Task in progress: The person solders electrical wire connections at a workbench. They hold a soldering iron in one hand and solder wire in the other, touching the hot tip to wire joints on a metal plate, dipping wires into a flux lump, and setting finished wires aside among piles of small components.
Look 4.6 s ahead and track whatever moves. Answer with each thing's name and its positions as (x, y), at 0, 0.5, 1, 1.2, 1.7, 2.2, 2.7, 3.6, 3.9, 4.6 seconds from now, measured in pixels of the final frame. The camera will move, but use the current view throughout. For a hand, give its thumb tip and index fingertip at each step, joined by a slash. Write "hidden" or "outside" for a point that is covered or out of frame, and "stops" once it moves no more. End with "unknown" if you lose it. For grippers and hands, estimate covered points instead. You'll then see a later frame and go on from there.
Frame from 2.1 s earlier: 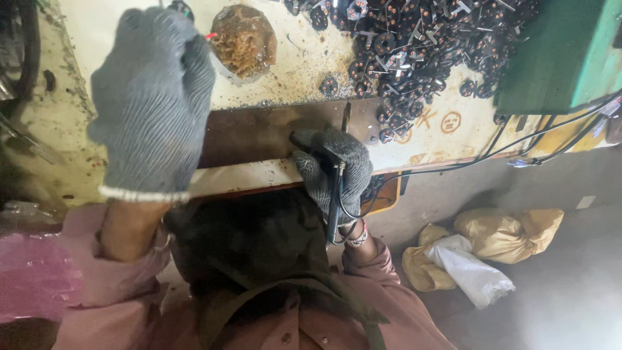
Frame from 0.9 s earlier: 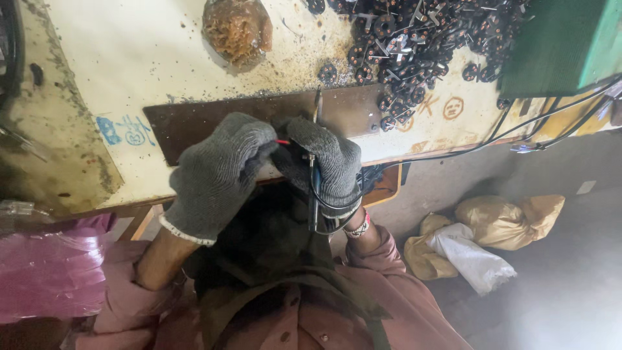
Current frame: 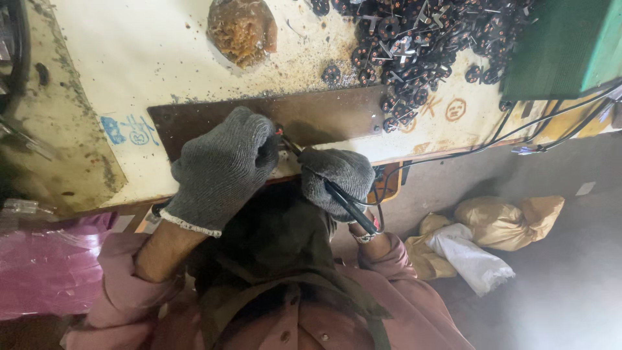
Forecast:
soldering iron: (328, 185) (326, 187) (328, 183) (331, 186) (336, 180) (327, 184) (331, 183) (326, 184) (326, 187) (389, 183)
right hand: (304, 172)/(307, 158) (301, 174)/(304, 165) (303, 171)/(304, 160) (304, 174)/(304, 162) (313, 167)/(312, 155) (301, 168)/(307, 159) (303, 168)/(308, 159) (306, 172)/(307, 161) (305, 175)/(306, 162) (378, 157)/(367, 156)

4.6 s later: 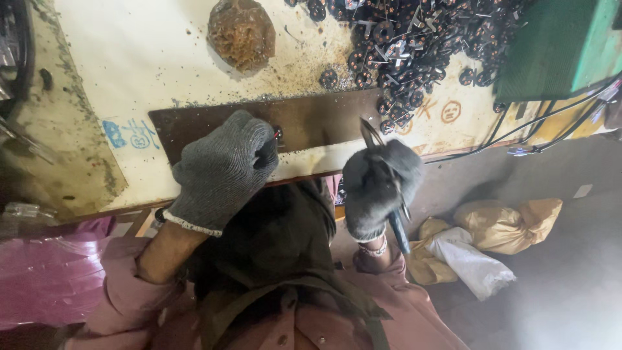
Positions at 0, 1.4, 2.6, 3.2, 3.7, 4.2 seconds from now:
soldering iron: (388, 185) (300, 164) (330, 180) (306, 177) (369, 162) (356, 160)
black cable with red and green wires and round connector: (273, 139) (248, 138) (273, 146) (273, 142) hidden hidden
left hand: (272, 144)/(265, 143) (247, 145)/(245, 143) (275, 153)/(265, 147) (280, 149)/(271, 139) (263, 117)/(242, 108) outside
right hand: (376, 159)/(365, 158) (295, 144)/(288, 120) (303, 168)/(296, 152) (292, 162)/(278, 146) (357, 138)/(360, 125) (340, 136)/(339, 130)

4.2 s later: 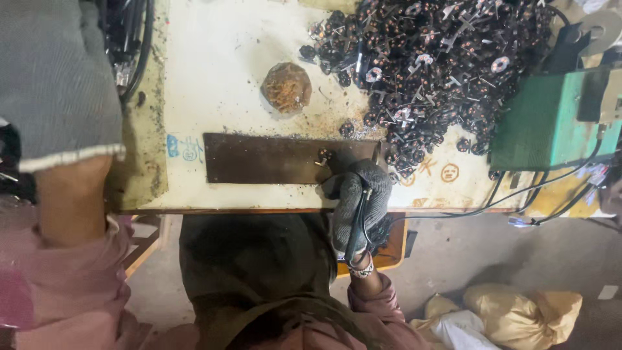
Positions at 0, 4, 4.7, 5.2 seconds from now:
soldering iron: (363, 202) (350, 205) (327, 208) (329, 222)
right hand: (352, 179)/(351, 175) (321, 176)/(319, 171) (305, 197)/(309, 189) (287, 208)/(298, 197)

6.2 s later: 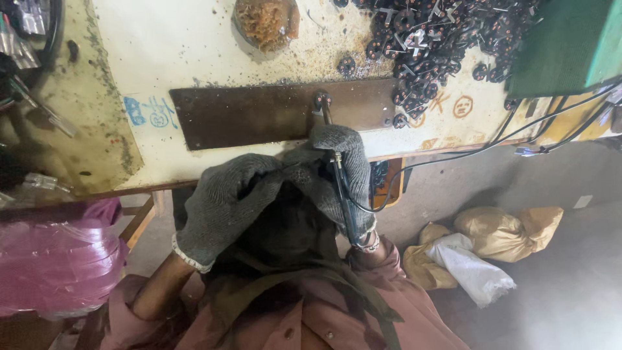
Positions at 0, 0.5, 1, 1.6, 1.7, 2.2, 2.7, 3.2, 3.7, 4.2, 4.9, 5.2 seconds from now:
soldering iron: (338, 170) (373, 160) (355, 141) (337, 183) (338, 182) (331, 181) (341, 178) (340, 176) (333, 181) stops
black cable with red and green wires: (277, 170) (252, 118) (248, 122) (276, 130) stops
small round black connector with metal tab: (322, 99) (322, 99) (321, 107) (286, 117) stops
left hand: (272, 180)/(272, 167) (270, 118)/(257, 111) (251, 119)/(241, 114) (279, 138)/(270, 128) (279, 141)/(270, 131) (280, 136)/(272, 130) (285, 137)/(275, 125) (282, 136)/(272, 131) (285, 136)/(275, 129) (281, 136)/(275, 127) (281, 135)/(275, 129) (283, 139)/(275, 124)
right hand: (293, 171)/(314, 143) (325, 130)/(350, 125) (323, 115)/(334, 93) (318, 162)/(323, 152) (318, 166)/(323, 157) (315, 162)/(317, 156) (320, 175)/(322, 155) (315, 172)/(317, 152) (315, 174)/(315, 157) stops

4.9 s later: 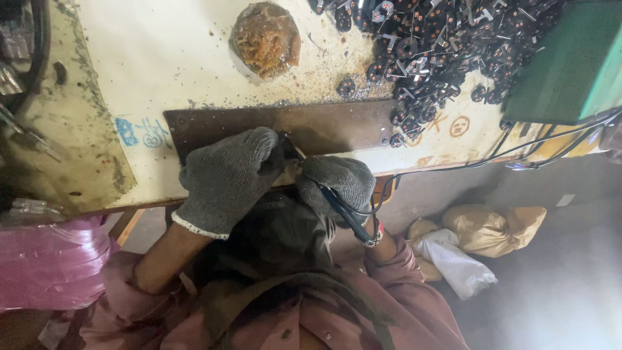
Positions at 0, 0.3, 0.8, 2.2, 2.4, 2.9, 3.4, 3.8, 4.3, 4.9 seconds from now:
soldering iron: (327, 191) (327, 190) (342, 178) (338, 174) (292, 190) (338, 174) stops
black cable with red and green wires: (276, 146) (276, 146) (276, 143) (274, 145) (260, 146) (267, 153) (260, 154) (269, 164) (268, 161) (276, 155)
small round black connector with metal tab: (283, 137) (283, 137) (283, 135) (284, 137) (280, 135) (277, 125) (265, 138) (266, 142) (263, 135) (272, 141)
left hand: (277, 151)/(271, 144) (279, 155)/(271, 140) (278, 152)/(267, 150) (278, 147)/(264, 149) (278, 142)/(263, 141) (277, 170)/(262, 152) (274, 175)/(274, 163) (271, 182)/(269, 170) (269, 170)/(266, 163) (281, 167)/(281, 167)
right hand: (307, 184)/(311, 169) (308, 188)/(312, 171) (312, 175)/(315, 160) (296, 149)/(304, 137) (285, 177)/(283, 164) (294, 164)/(301, 152) (299, 168)/(297, 155) (288, 177)/(296, 163) (293, 168)/(299, 155) (293, 166)/(306, 155)

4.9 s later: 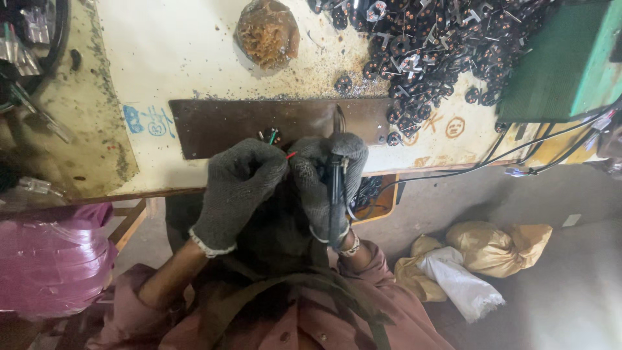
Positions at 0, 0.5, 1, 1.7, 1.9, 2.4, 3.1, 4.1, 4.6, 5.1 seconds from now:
soldering iron: (337, 175) (339, 172) (313, 173) (316, 170) (316, 171) (326, 194) (325, 192) (317, 194) (370, 167) (347, 176)
black cable with red and green wires: (276, 152) (225, 36) (278, 168) (274, 142) stops
small round black connector with metal tab: (272, 135) outside (244, 66) (276, 136) stops
left hand: (280, 163)/(280, 163) (230, 38)/(219, 44) (271, 174)/(270, 164) (273, 152)/(271, 142) (271, 146)/(266, 140) (269, 145)/(264, 141) (271, 152)/(264, 147) (272, 147)/(265, 145) stops
right hand: (292, 163)/(305, 153) (303, 154)/(320, 142) (288, 161)/(292, 146) (280, 159)/(299, 137) (280, 159)/(299, 136) (304, 177)/(304, 159) (296, 192)/(298, 172) (294, 183)/(296, 167) (338, 150)/(336, 132) (324, 144)/(333, 135)

